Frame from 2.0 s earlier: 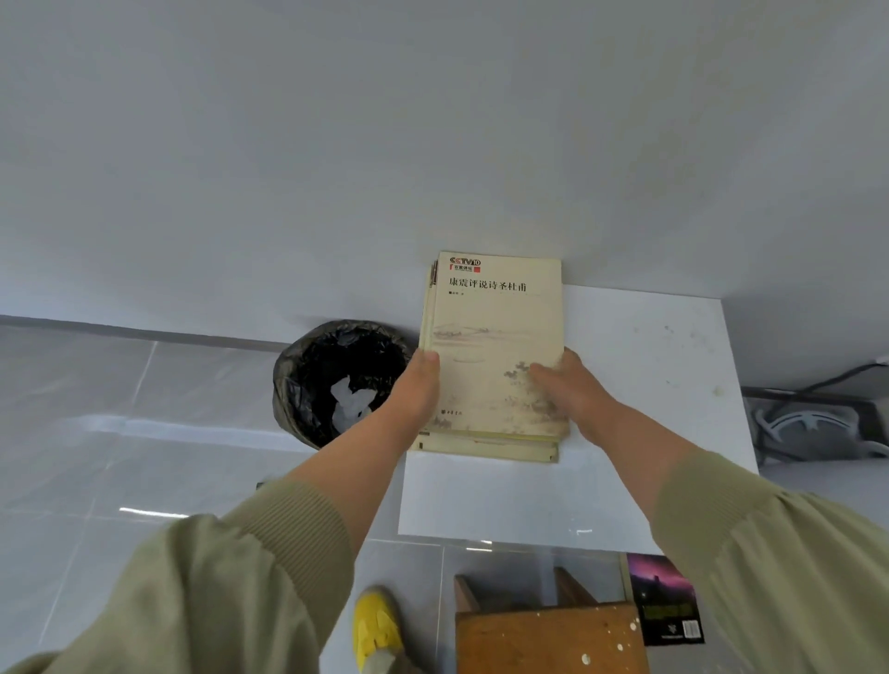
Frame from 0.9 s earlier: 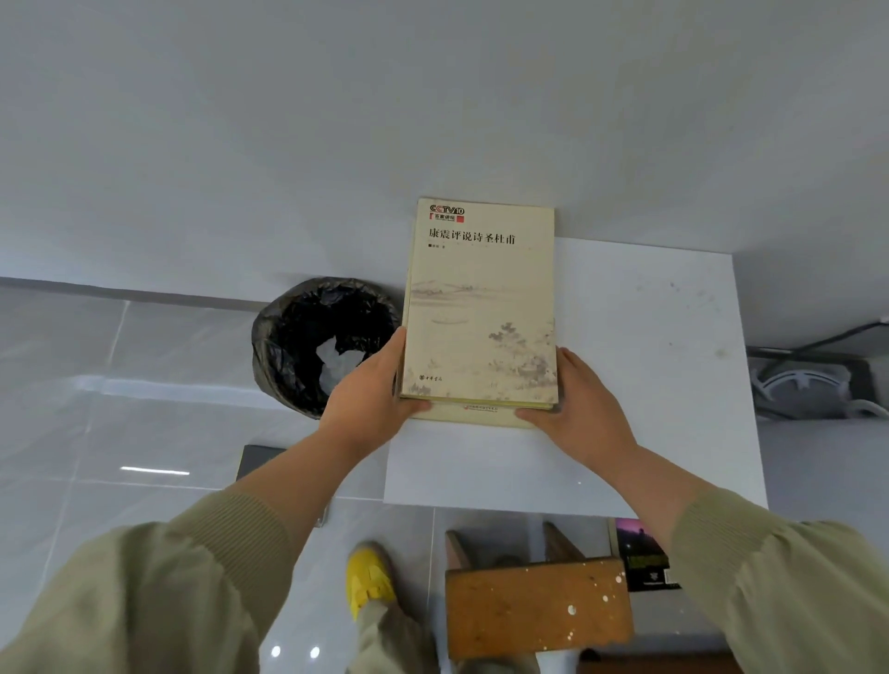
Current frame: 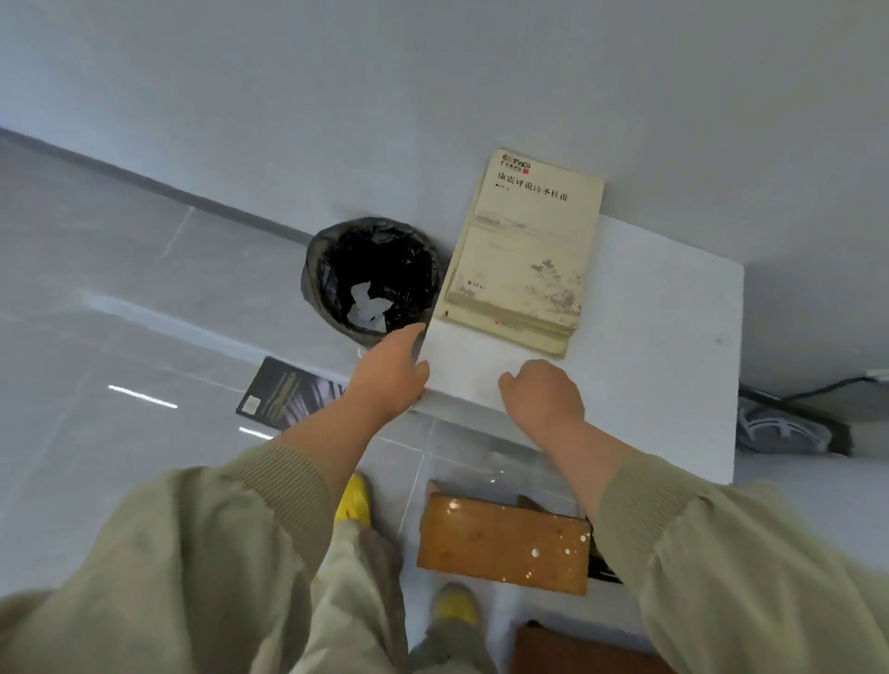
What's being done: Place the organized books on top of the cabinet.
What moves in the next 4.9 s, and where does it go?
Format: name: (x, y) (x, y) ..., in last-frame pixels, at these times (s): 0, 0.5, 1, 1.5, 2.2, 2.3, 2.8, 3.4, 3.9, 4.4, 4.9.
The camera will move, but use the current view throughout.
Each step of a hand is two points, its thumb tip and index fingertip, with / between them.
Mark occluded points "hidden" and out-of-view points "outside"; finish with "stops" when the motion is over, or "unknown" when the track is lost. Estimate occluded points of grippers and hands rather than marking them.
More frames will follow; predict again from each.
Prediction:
left hand: (425, 359)/(422, 321) outside outside outside outside outside outside outside outside outside outside
right hand: (513, 373)/(520, 397) (273, 644)/(286, 640) outside outside outside outside outside outside outside outside outside

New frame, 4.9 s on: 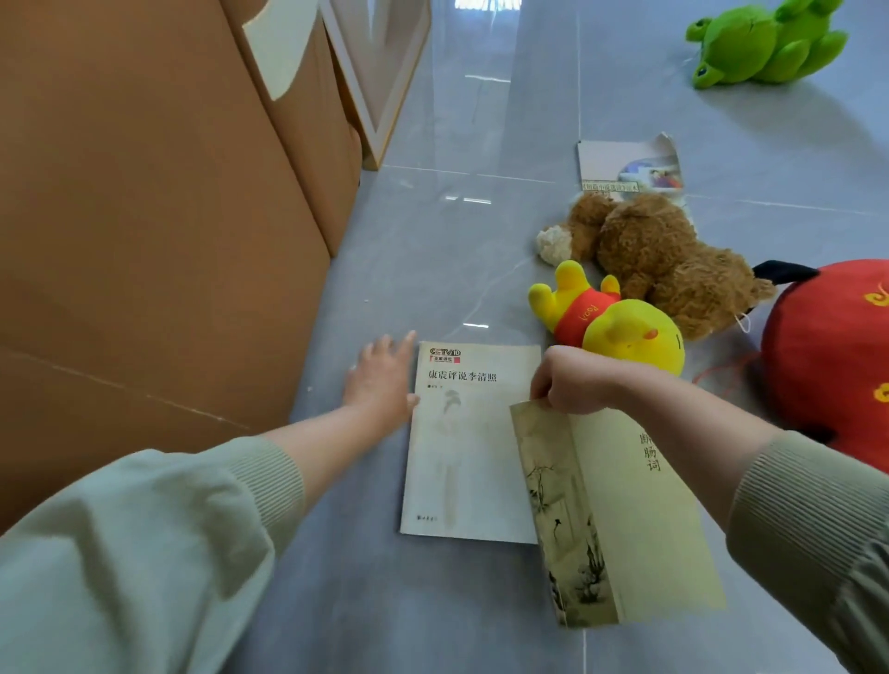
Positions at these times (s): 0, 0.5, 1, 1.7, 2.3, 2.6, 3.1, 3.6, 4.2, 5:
brown teddy bear: (663, 260) (663, 260) (663, 260) (663, 260) (663, 260) (663, 260) (663, 260) (663, 260) (650, 237) (689, 348)
pale green book with ink painting strip: (618, 507) (476, 454) (480, 452) (473, 348) (474, 361) (470, 388) (451, 403) (454, 417) stops
white book with CCTV logo: (475, 442) (473, 354) (475, 348) (489, 282) (486, 313) (470, 293) (453, 314) (439, 302) stops
thin textbook with round cover picture: (631, 170) (631, 170) (631, 170) (631, 170) (631, 170) (631, 170) (631, 170) (631, 170) (631, 170) (633, 194)
left hand: (421, 393)/(409, 328) (422, 393)/(416, 395) (449, 439)/(446, 414) (439, 357)/(442, 309) (435, 373)/(439, 345) (439, 377)/(429, 379) (414, 412)/(385, 395) (456, 353)/(456, 304) (524, 351)/(509, 272) (500, 316)/(513, 271)
right hand: (550, 394)/(536, 407) (545, 384)/(572, 377) (518, 441)/(520, 428) (497, 360)/(531, 310) (516, 375)/(529, 339) (514, 374)/(522, 373) (494, 407)/(520, 379) (534, 334)/(541, 299) (580, 237)/(592, 184) (578, 247)/(622, 228)

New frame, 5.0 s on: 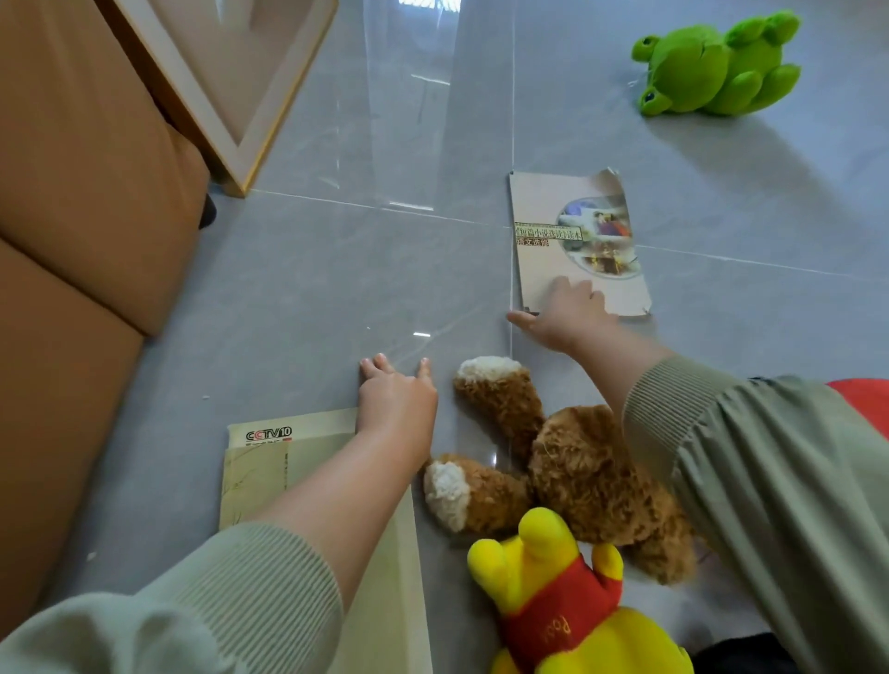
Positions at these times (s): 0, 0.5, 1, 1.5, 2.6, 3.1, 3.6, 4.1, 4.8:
pale green book with ink painting strip: (333, 563) (333, 563) (333, 563) (333, 563) (317, 562) (300, 548) (284, 514) (288, 472) (299, 570)
white book with CCTV logo: (285, 431) (285, 431) (285, 431) (285, 431) (263, 454) (252, 444) (273, 380) (400, 504) (307, 445)
thin textbook with round cover picture: (576, 243) (577, 248) (508, 287) (458, 463) (439, 525) (388, 577) (421, 552) (465, 590) (423, 621)
left hand: (403, 417)/(423, 349) (404, 426)/(421, 352) (425, 434)/(433, 357) (407, 419)/(416, 440) (213, 578)/(216, 567) (249, 576)/(232, 543) (239, 504)/(235, 499) (171, 488)/(236, 503) (218, 557)/(218, 556)
right hand: (509, 313)/(563, 288) (556, 307)/(554, 309) (575, 312)/(575, 304) (523, 542)/(525, 534) (512, 573)/(487, 540) (471, 587)/(469, 571) (481, 591)/(486, 578) (507, 625)/(504, 625) (446, 597)/(415, 627)

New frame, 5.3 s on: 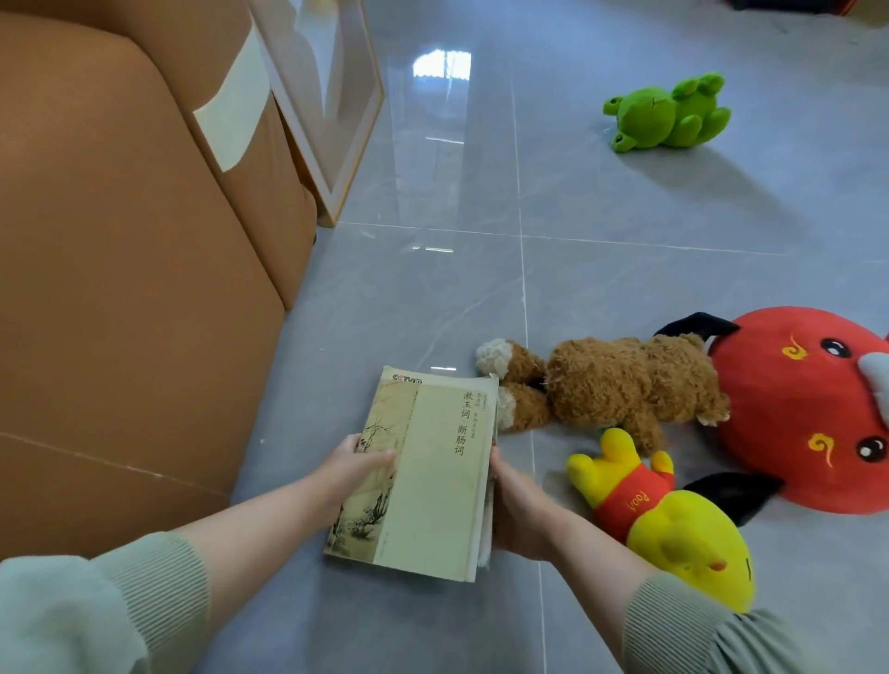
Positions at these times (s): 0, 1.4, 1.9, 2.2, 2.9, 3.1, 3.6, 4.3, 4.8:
pale green book with ink painting strip: (413, 479) (420, 435) (416, 426) (420, 468) (482, 566) (563, 606) hidden hidden hidden
white book with CCTV logo: (433, 379) (423, 375) (420, 321) (405, 367) (472, 405) (545, 379) outside hidden hidden
thin textbook with round cover picture: (488, 486) (429, 345) (424, 300) (483, 442) (614, 597) outside hidden hidden hidden
left hand: (395, 457)/(380, 445) (371, 448)/(400, 396) (388, 436)/(391, 408) (386, 470)/(388, 457) (428, 555)/(414, 531) (476, 589)/(461, 552) unknown
right hand: (482, 441)/(439, 470) (463, 449)/(446, 392) (457, 444)/(461, 417) (450, 463)/(456, 451) (537, 538)/(560, 535) (660, 577)/(669, 549) unknown

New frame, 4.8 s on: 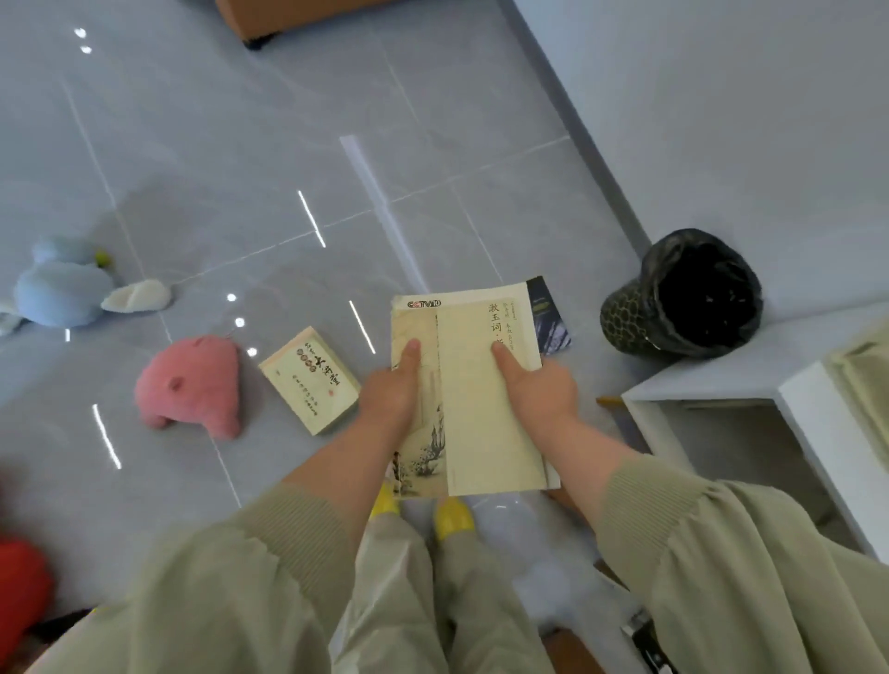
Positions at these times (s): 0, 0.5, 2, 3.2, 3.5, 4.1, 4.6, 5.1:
pale green book with ink painting strip: (468, 399) (804, 409) outside outside outside outside hidden hidden
white book with CCTV logo: (456, 299) (814, 307) outside outside outside hidden hidden hidden
thin textbook with round cover picture: (532, 341) (875, 414) outside outside outside hidden hidden hidden
left hand: (409, 336)/(413, 370) (749, 325)/(706, 350) outside unknown
right hand: (497, 341)/(508, 366) (838, 382)/(799, 416) outside unknown

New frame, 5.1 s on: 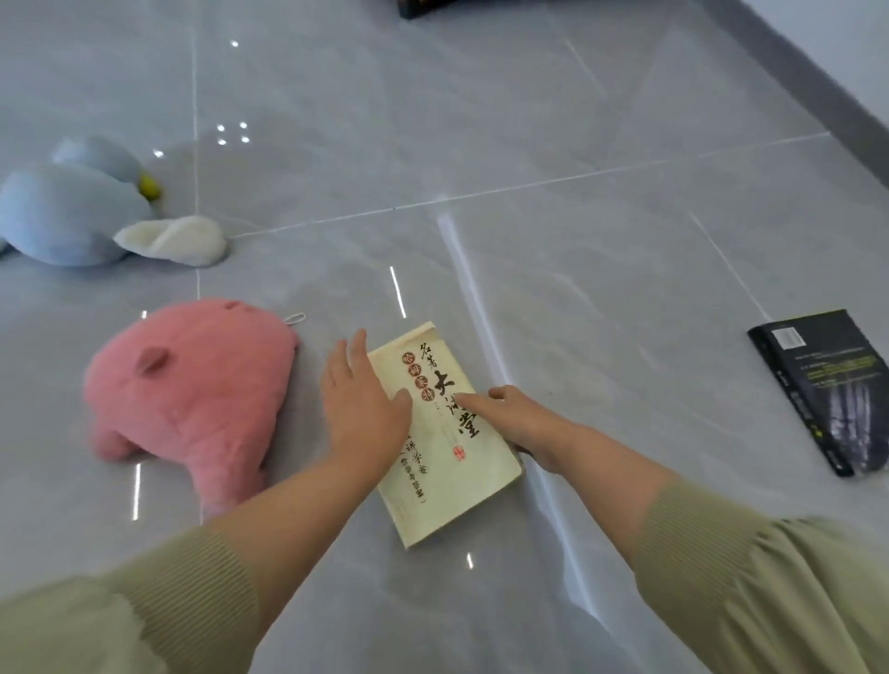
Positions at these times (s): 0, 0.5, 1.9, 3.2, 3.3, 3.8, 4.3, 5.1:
thick stack of books with calligraphy cover: (438, 434) (428, 431) (443, 403) (443, 411) stops
left hand: (401, 386)/(355, 328) (396, 431)/(385, 441) (404, 476)/(377, 351) (397, 473)/(397, 391) stops
right hand: (451, 398)/(485, 394) (439, 426)/(453, 431) (461, 462)/(487, 347) (524, 454)/(511, 421) (514, 464)/(511, 413) (483, 479)/(486, 412) (483, 466)/(469, 416) (483, 465)/(462, 442)

